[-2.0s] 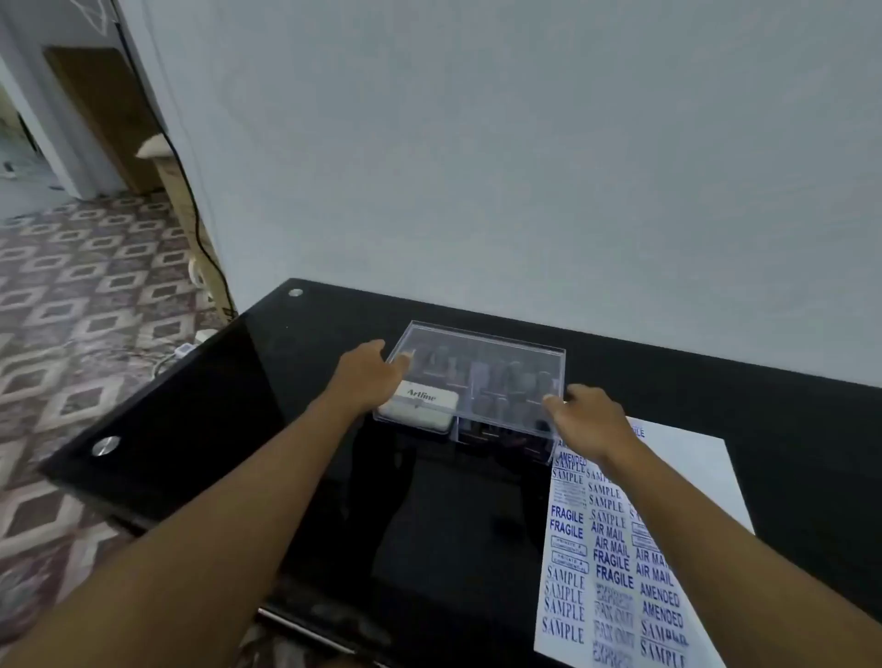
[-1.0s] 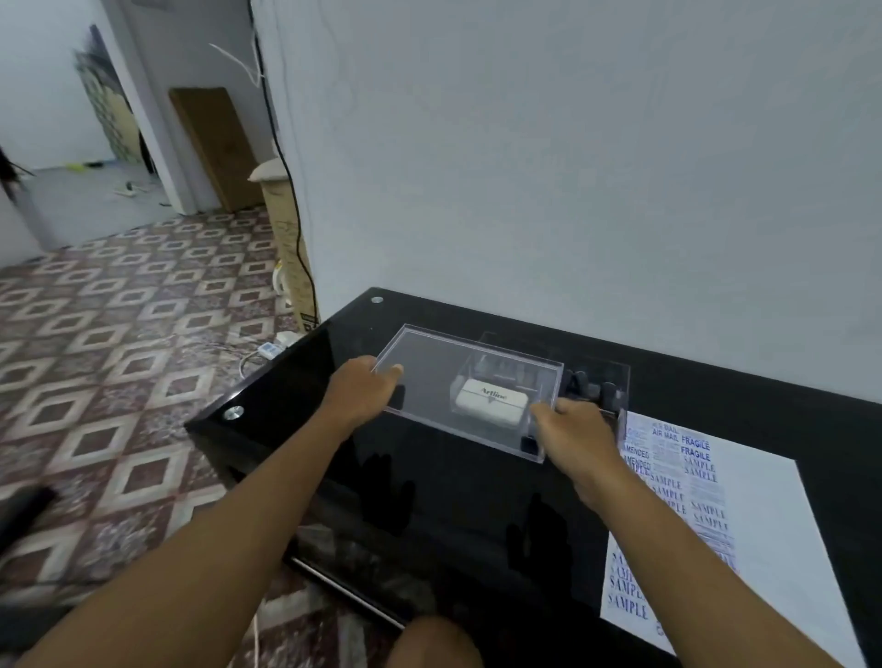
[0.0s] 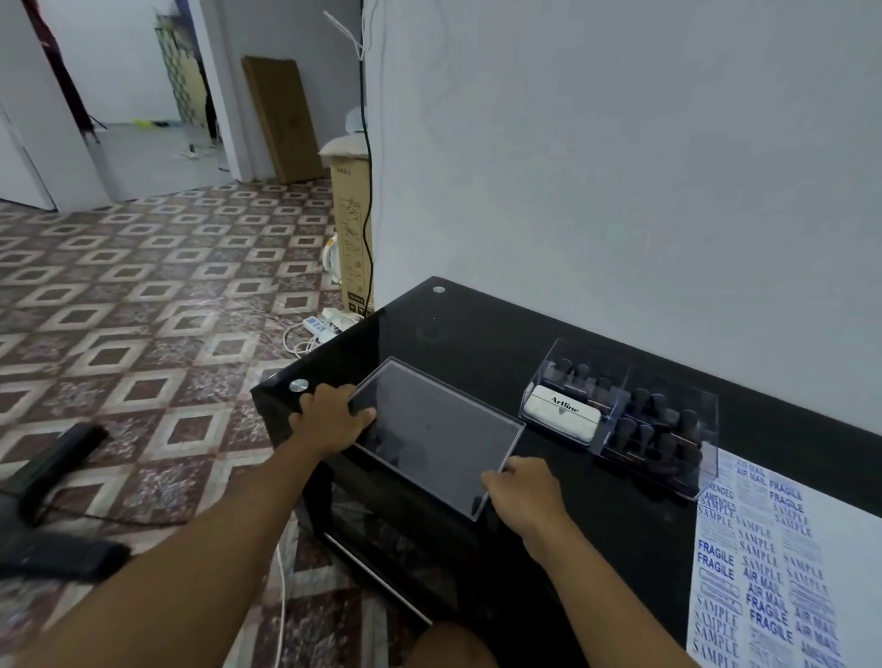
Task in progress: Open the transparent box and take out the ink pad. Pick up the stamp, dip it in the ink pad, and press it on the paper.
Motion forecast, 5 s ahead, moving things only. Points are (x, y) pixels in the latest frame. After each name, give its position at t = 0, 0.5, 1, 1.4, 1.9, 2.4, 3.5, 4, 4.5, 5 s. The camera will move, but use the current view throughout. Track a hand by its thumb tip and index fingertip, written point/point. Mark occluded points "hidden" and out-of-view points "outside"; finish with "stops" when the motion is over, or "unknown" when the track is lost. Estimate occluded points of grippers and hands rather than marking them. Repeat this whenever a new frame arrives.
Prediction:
Artline ink pad: (561, 413) (561, 413) (567, 416) (562, 415) (564, 412) (562, 399) (574, 496) (564, 517) (559, 505) (563, 509)
left hand: (376, 408)/(362, 397) (393, 394)/(372, 374) (553, 405)/(553, 382) (540, 412)/(551, 403) (535, 415)/(551, 409) (540, 417)/(550, 410) (550, 523)/(588, 468) (549, 533)/(573, 497) (580, 449)/(565, 448) (578, 463)/(564, 449)
right hand: (493, 478)/(492, 484) (515, 460)/(520, 482) (591, 377)/(603, 404) (580, 374)/(577, 396) (584, 384)/(580, 390) (585, 384)/(581, 389) (586, 523)/(599, 496) (569, 566)/(603, 504) (565, 565)/(607, 509) (565, 566)/(608, 514)

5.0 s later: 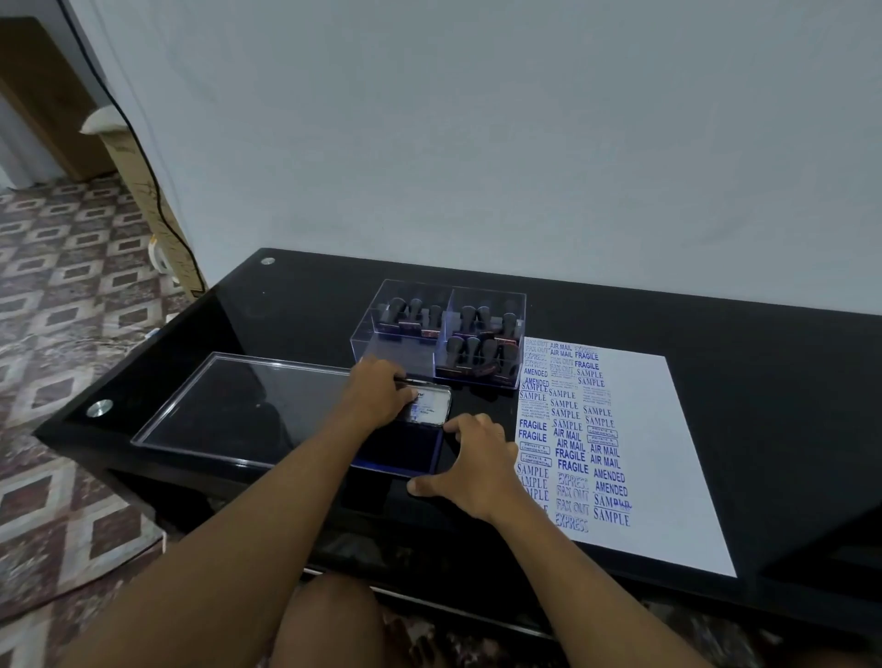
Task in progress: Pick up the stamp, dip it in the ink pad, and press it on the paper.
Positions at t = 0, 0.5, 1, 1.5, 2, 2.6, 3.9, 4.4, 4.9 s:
purple-topped rubber stamp: hidden hidden hidden (464, 347) (461, 341) (411, 394) (390, 441) (435, 407) (639, 470)
left hand: (416, 389)/(404, 381) (402, 344)/(400, 326) (403, 364)/(411, 328) (405, 365)/(412, 328) (405, 366)/(411, 329) (371, 376)/(381, 351) (362, 472)/(380, 425) (376, 476)/(388, 395) (548, 494)/(556, 414)
right hand: (404, 484)/(443, 425) (429, 410)/(451, 400) (462, 333)/(460, 349) (448, 333)/(459, 332) (465, 317)/(473, 329) (401, 391)/(396, 365) (385, 445)/(387, 434) (427, 402)/(424, 393) (637, 460)/(639, 463)

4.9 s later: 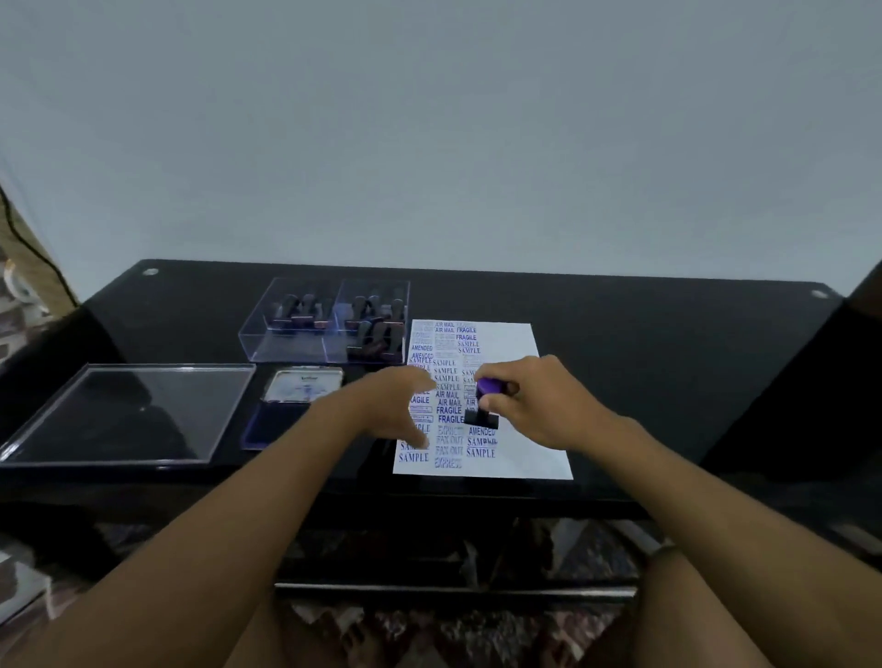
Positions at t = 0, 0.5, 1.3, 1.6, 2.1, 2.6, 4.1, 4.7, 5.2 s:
purple-topped rubber stamp: (485, 402) (489, 440) (487, 446) (484, 448) (483, 420) (439, 406) (279, 397) (429, 342) (509, 304)
left hand: (426, 441)/(433, 376) (438, 460)/(449, 399) (439, 457)/(451, 398) (439, 462)/(449, 400) (443, 456)/(452, 398) (393, 432)/(400, 380) (253, 451)/(270, 408) (376, 411)/(383, 357) (468, 379)/(471, 333)
right hand: (482, 394)/(485, 397) (482, 437)/(496, 441) (486, 443)/(495, 447) (485, 448)/(495, 454) (483, 407)/(484, 415) (434, 395)/(431, 393) (276, 398)/(279, 400) (428, 335)/(429, 340) (507, 300)/(500, 296)

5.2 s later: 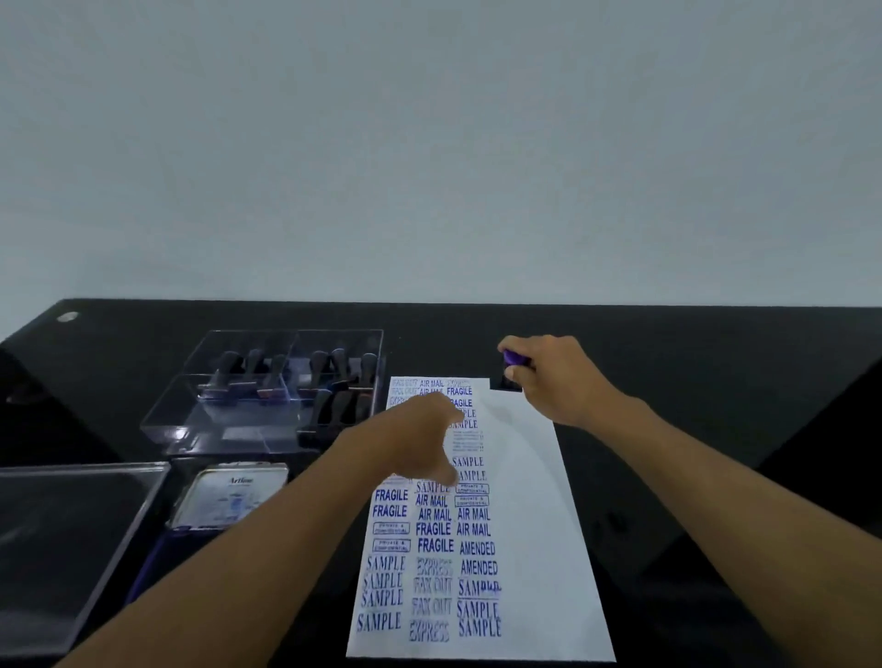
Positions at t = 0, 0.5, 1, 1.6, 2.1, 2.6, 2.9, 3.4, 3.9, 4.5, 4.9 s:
purple-topped rubber stamp: (513, 369) (493, 368) (490, 369) (488, 362) (489, 361) (536, 367) (667, 464) (767, 535) (748, 541) (721, 551) (721, 551)
left hand: (459, 478)/(463, 404) (457, 475)/(462, 405) (459, 472)/(465, 404) (458, 475)/(466, 406) (458, 475)/(464, 407) (481, 424)/(470, 391) (586, 454)/(571, 409) (710, 533)/(692, 464) (574, 486)/(560, 419) (279, 469)/(285, 428) (274, 454)/(279, 407)
right hand: (509, 365)/(500, 357) (492, 367)/(483, 359) (488, 369)/(480, 358) (488, 351)/(487, 358) (489, 354)/(484, 351) (536, 349)/(538, 344) (657, 433)/(658, 432) (753, 483)/(757, 505) (584, 439)/(583, 431) (312, 411)/(333, 428) (326, 390)/(337, 368)

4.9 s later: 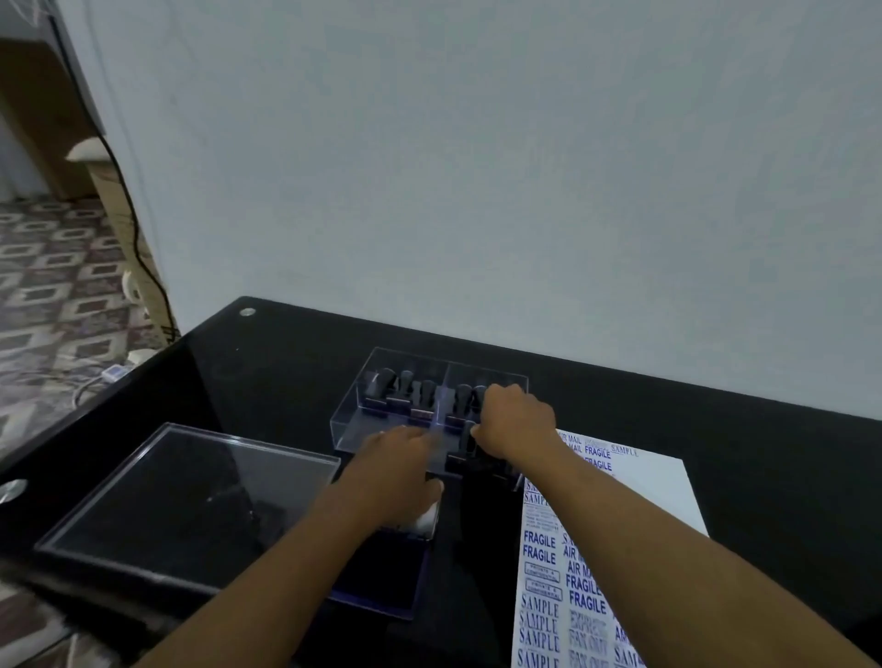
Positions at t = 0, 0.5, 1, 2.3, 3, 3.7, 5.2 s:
red-topped rubber stamp: hidden (463, 435) (464, 410) (364, 535) (496, 518) (666, 450) (632, 447)
left hand: (441, 475)/(442, 431) (445, 477)/(442, 430) (409, 472)/(410, 449) (332, 601)/(356, 529) (417, 568)/(404, 490) (591, 543)/(587, 476) (590, 538)/(587, 477)
right hand: (481, 424)/(490, 406) (470, 428)/(475, 407) (456, 409)/(458, 390) (373, 535)/(361, 538) (487, 505)/(496, 517) (666, 446)/(660, 441) (634, 439)/(633, 442)

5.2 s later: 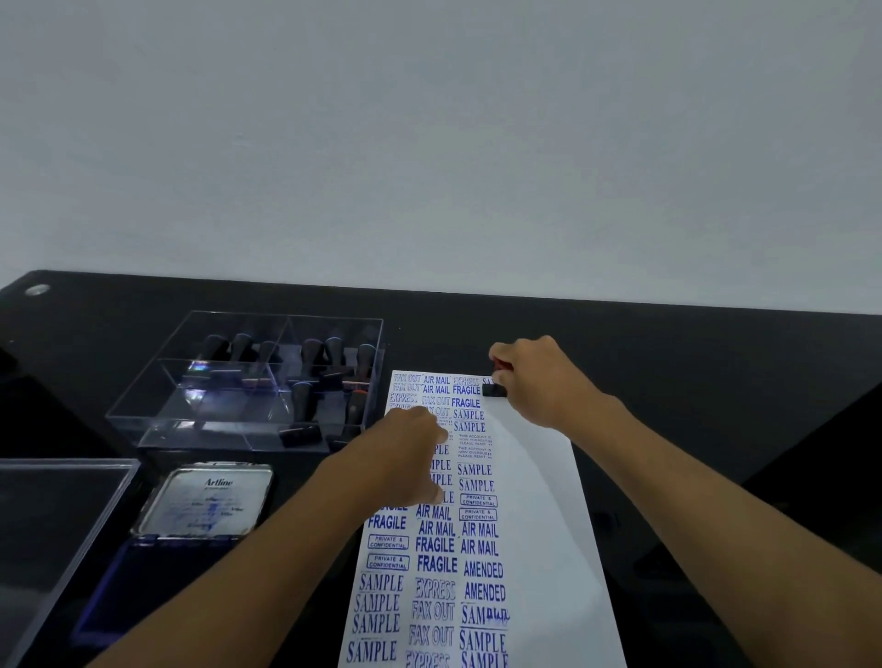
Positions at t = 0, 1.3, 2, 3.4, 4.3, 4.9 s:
red-topped rubber stamp: (498, 379) (285, 471) (126, 610) (522, 423) (506, 387) (500, 381)
left hand: (448, 489)/(451, 420) (217, 585)/(250, 472) outside/(144, 569) (421, 526)/(429, 430) (428, 528)/(442, 435) (427, 529)/(445, 435)
right hand: (498, 370)/(498, 374) (263, 471)/(282, 466) (110, 616)/(122, 612) (517, 420)/(522, 430) (499, 384)/(500, 380) (496, 366)/(496, 370)

